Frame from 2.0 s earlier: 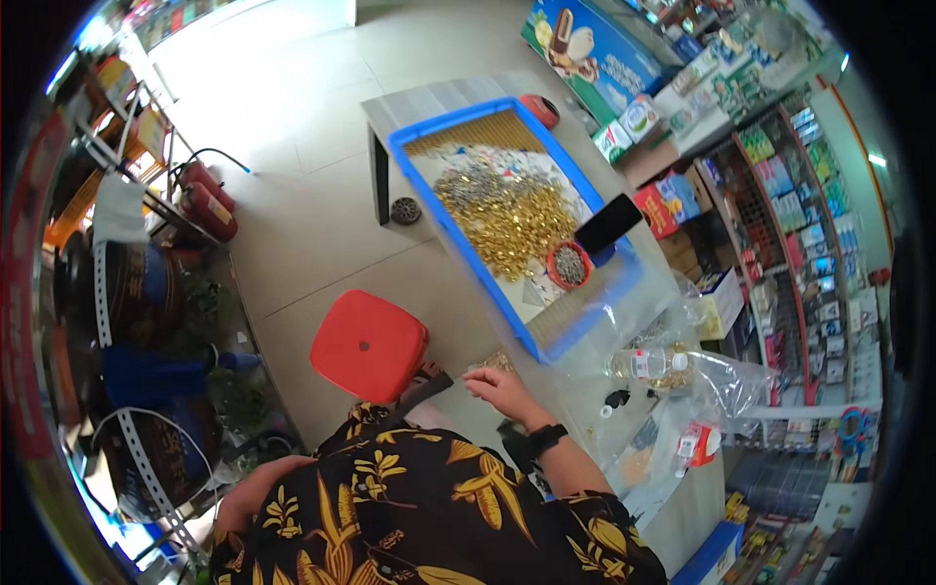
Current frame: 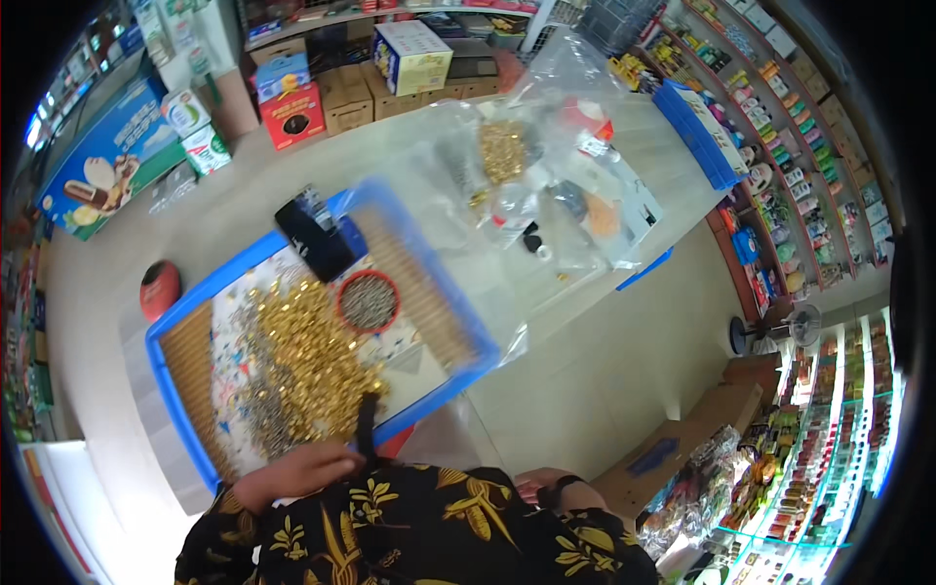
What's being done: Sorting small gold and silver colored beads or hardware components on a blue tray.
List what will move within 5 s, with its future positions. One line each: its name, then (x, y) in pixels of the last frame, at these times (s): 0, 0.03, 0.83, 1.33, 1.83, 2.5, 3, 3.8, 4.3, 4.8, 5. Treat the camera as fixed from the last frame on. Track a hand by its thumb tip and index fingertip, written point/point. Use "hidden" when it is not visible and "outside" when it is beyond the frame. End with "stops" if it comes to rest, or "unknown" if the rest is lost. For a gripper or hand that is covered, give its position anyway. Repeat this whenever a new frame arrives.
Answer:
left hand: (352, 474)/(365, 464) (354, 473)/(365, 464) (329, 444)/(343, 435) (213, 422)/(224, 415) (188, 433)/(193, 424) (169, 437)/(171, 422) (182, 472)/(180, 455) (231, 478)/(235, 463) (312, 528)/(321, 525) (309, 518)/(314, 511) (305, 514)/(308, 505)
right hand: (516, 474)/(515, 484) (513, 474)/(511, 486) (458, 497)/(454, 503) (466, 498)/(476, 509) (453, 473)/(454, 471) (566, 367)/(560, 368) (528, 372)/(515, 358) unknown

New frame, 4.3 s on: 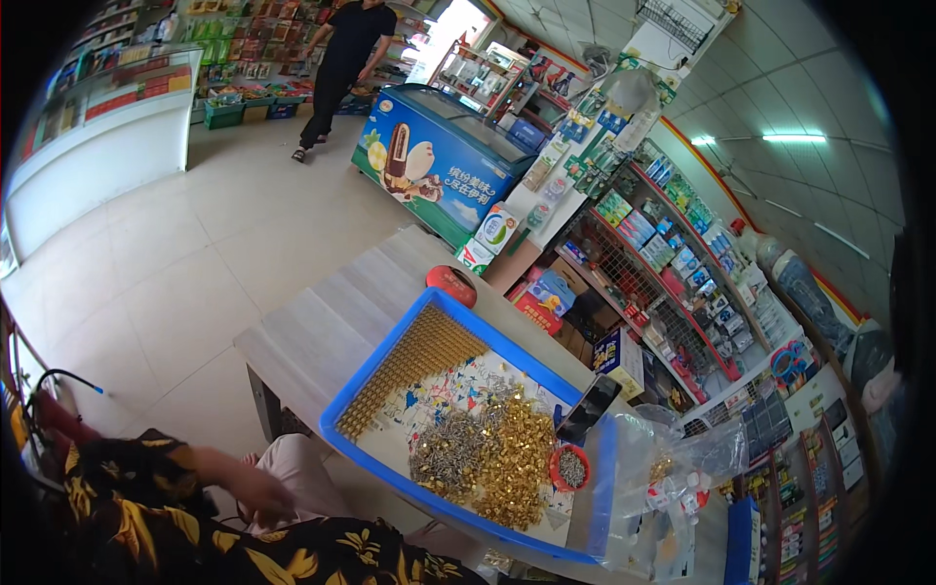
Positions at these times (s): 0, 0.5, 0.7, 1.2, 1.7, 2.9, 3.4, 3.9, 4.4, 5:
left hand: (291, 516)/(290, 523) (275, 504)/(278, 506) (278, 498)/(282, 498) (268, 479)/(273, 473) (256, 465)/(262, 452) (360, 543)/(375, 527) (373, 541)/(383, 525) (376, 551)/(377, 551) (364, 558)/(372, 558) (383, 478)/(395, 471)

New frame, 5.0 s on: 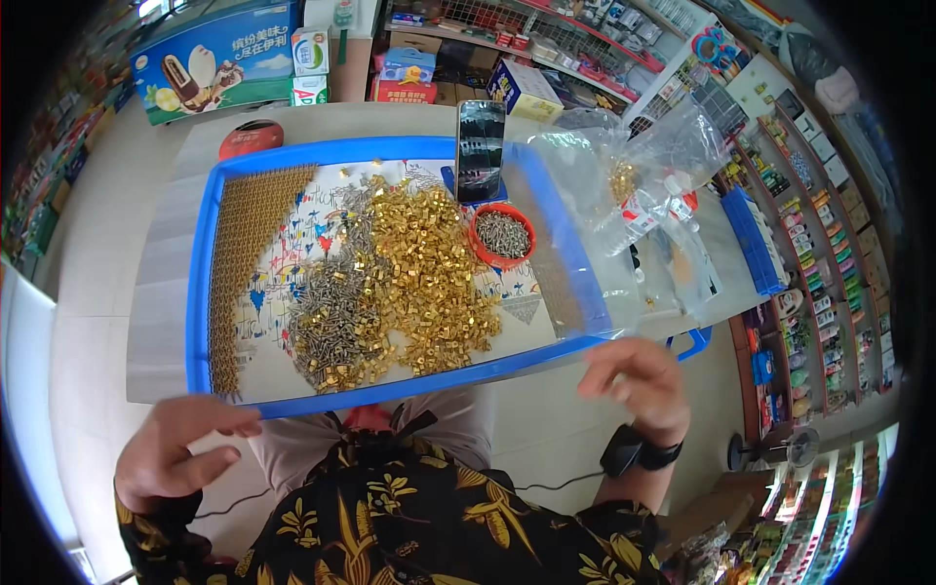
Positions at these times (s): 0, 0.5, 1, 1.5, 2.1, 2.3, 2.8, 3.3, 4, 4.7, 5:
small red bowl of silver pins: (502, 235) (502, 235) (502, 235) (502, 235) (503, 236) (494, 233) (513, 234) (523, 241) (531, 238) (540, 235) (540, 235)
left hand: (237, 451)/(252, 427) (224, 539)/(282, 502) (614, 377)/(616, 355) (397, 563)/(454, 551) (268, 409)/(286, 389) (266, 400)/(277, 377) (277, 403)/(286, 381) (283, 403)/(295, 382) (217, 232)/(247, 214) (270, 147)/(304, 144) (267, 147)/(302, 146)
right hand: (604, 395)/(581, 362) (660, 188)/(639, 169) (638, 203)/(628, 178) (592, 198)/(581, 188) (495, 258)/(501, 210) (489, 263)/(504, 203) (504, 263)/(521, 206) (522, 238)/(535, 192) (428, 136)/(410, 134) (458, 134)/(432, 132) (430, 147)/(408, 143)

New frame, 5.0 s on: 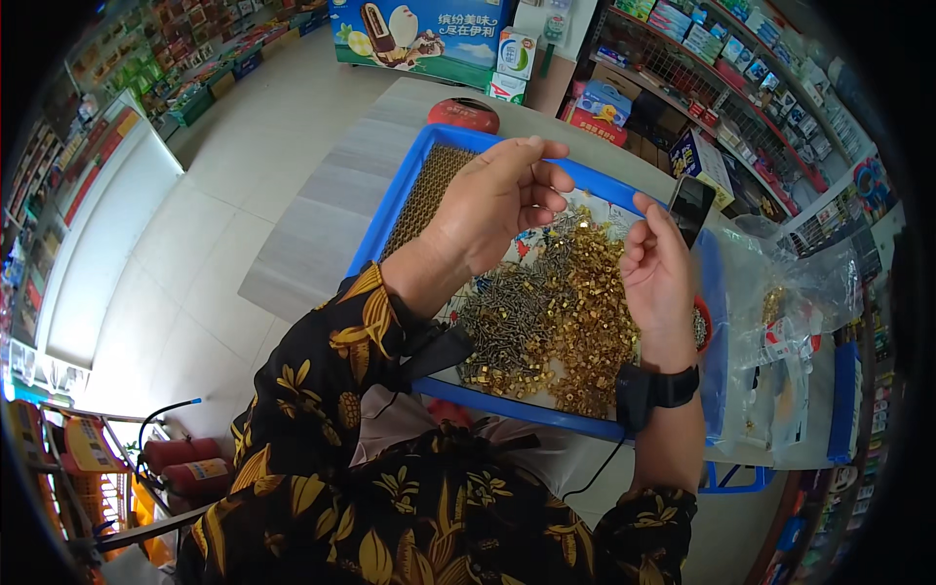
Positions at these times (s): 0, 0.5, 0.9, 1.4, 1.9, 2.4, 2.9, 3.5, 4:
left hand: (533, 139)/(563, 155) (514, 304)/(521, 286) (497, 344)/(518, 315) (538, 325)/(544, 294) (582, 220)/(575, 190) (615, 238)/(598, 219) (622, 272)/(608, 243) (624, 267)/(613, 254) (617, 276)/(609, 264)
right hand: (663, 210)/(642, 196) (663, 218)/(643, 206) (671, 211)/(652, 198) (664, 211)/(648, 204) (677, 210)/(662, 202) (699, 223)/(686, 216) (686, 209)/(671, 201) (679, 208)/(666, 203) (678, 206)/(664, 202)

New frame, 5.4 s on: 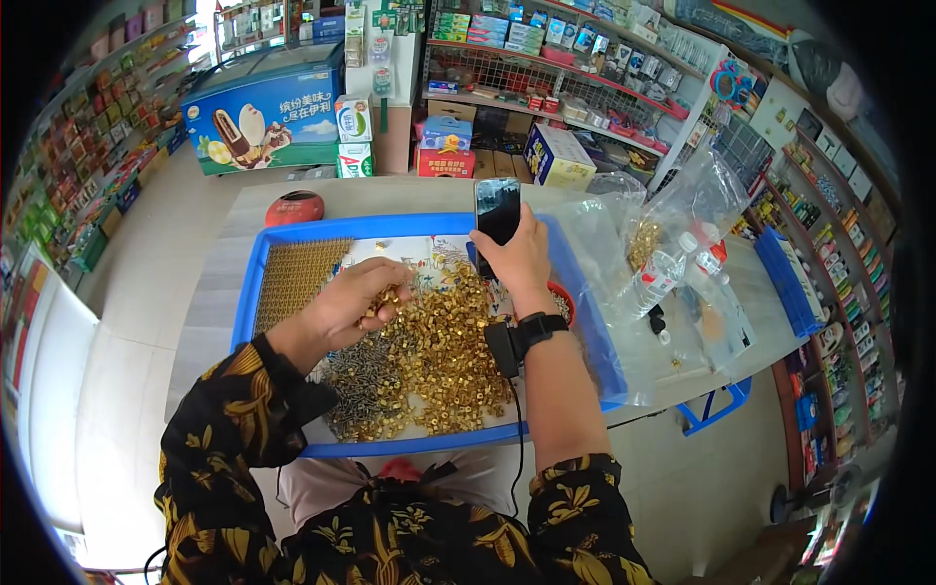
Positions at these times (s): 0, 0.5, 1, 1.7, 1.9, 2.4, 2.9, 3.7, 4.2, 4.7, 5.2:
handful of small gold metal pieces: (383, 301) (338, 312) (335, 314) (334, 315) (333, 318) (330, 316) (311, 306) (297, 301) (320, 320) (324, 317) (262, 312)
left hand: (401, 273)/(407, 280) (348, 277)/(362, 280) (344, 278)/(360, 282) (340, 282)/(359, 285) (338, 283)/(355, 286) (336, 283)/(346, 290) (316, 269)/(329, 271) (296, 262)/(311, 267) (315, 278)/(336, 275) (315, 275)/(338, 272) (252, 280)/(271, 281)
right hand: (478, 234)/(528, 208) (479, 238)/(527, 218) (481, 237)/(528, 223) (479, 237)/(527, 221) (476, 237)/(527, 221) (475, 238)/(526, 219) (485, 212)/(525, 193) (319, 326)/(314, 286) (333, 325)/(323, 297) (322, 322)/(309, 303) (406, 267)/(401, 258)

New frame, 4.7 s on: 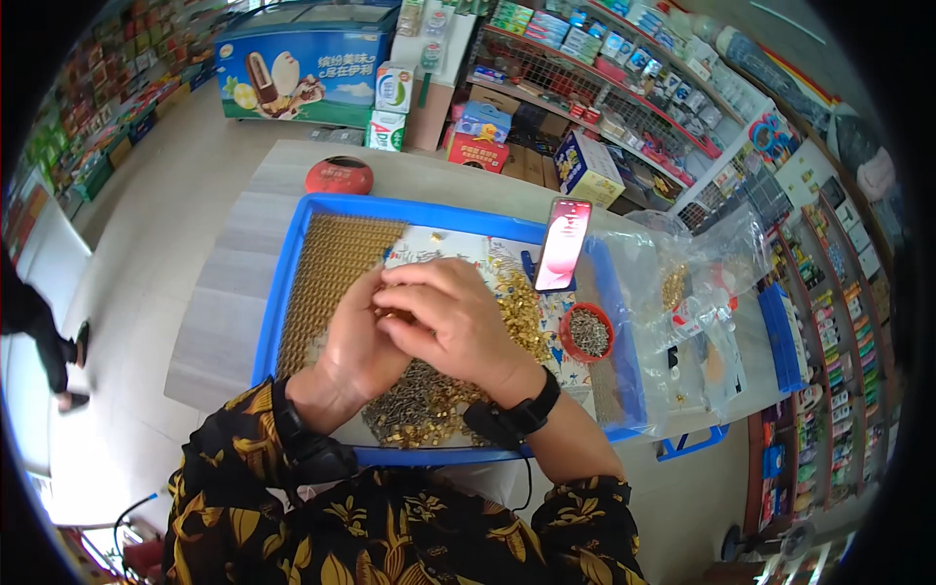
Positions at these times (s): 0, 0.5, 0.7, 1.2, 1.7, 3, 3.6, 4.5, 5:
handful of small gold metal pieces: (389, 312) (323, 299) (375, 334) (426, 390) hidden (320, 303) (334, 311) (363, 335) hidden
left hand: (385, 263)/(413, 265) (314, 259)/(340, 264) (375, 293)/(408, 309) (448, 365)/(459, 368) (461, 372)/(466, 374) (323, 263)/(328, 266) (345, 278)/(347, 275) (382, 288)/(385, 309) (379, 287)/(384, 304)
right hand: (396, 322)/(388, 301) (478, 271)/(472, 258) (457, 267)/(453, 258) (441, 256)/(442, 246) (430, 294)/(431, 284) (431, 291)/(437, 288) (428, 289)/(434, 282) (397, 323)/(395, 310) (398, 317)/(398, 304)

